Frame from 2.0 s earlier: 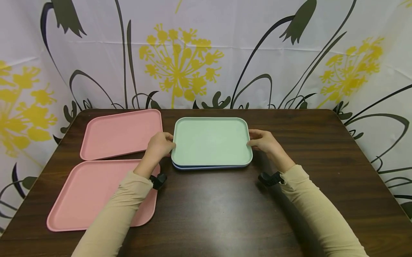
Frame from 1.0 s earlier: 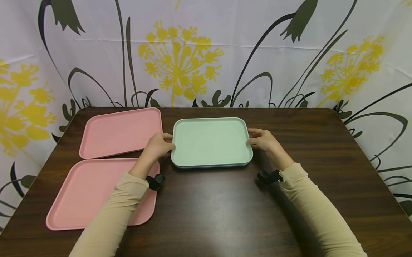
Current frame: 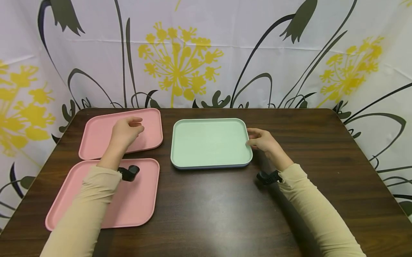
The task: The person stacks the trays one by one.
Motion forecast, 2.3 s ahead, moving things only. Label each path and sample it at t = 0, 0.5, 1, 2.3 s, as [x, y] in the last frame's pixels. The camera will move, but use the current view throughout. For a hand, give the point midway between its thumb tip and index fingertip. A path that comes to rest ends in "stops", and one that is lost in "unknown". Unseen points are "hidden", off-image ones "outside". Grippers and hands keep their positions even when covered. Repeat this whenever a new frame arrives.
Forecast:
left hand: [136, 123] [106, 123] [85, 133] [77, 149]

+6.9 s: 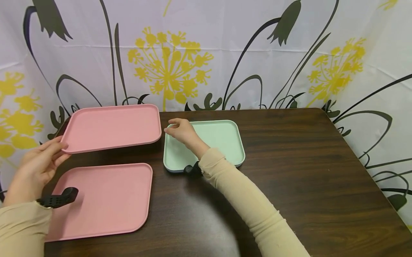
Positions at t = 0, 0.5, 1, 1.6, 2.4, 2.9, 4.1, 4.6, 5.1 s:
pink tray: hidden [120, 129] [127, 128] [140, 124] [167, 122] [181, 124] [200, 134] [204, 136] [205, 138]
right hand: [160, 126] [158, 129] [164, 129] [177, 127] [201, 123] [213, 125] [229, 133] [232, 136] [233, 139]

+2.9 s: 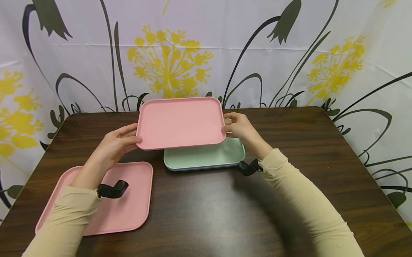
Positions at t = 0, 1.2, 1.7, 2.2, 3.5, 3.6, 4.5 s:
pink tray: [181, 123] [200, 132] [204, 135] [205, 137] [204, 141] stops
left hand: [134, 131] [154, 137] [159, 140] [162, 142] [160, 146] [160, 146] [134, 142]
right hand: [213, 123] [229, 132] [233, 135] stops

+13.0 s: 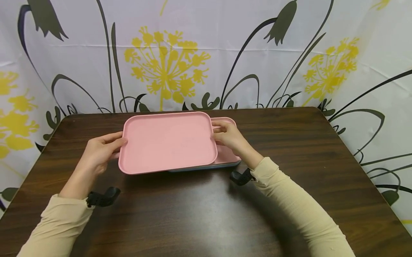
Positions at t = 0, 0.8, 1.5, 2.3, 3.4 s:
pink tray: [168, 142] [187, 138] [200, 138] stops
left hand: [120, 136] [142, 130] [154, 135] [157, 136] [158, 136]
right hand: [203, 130] [219, 128] [227, 128] stops

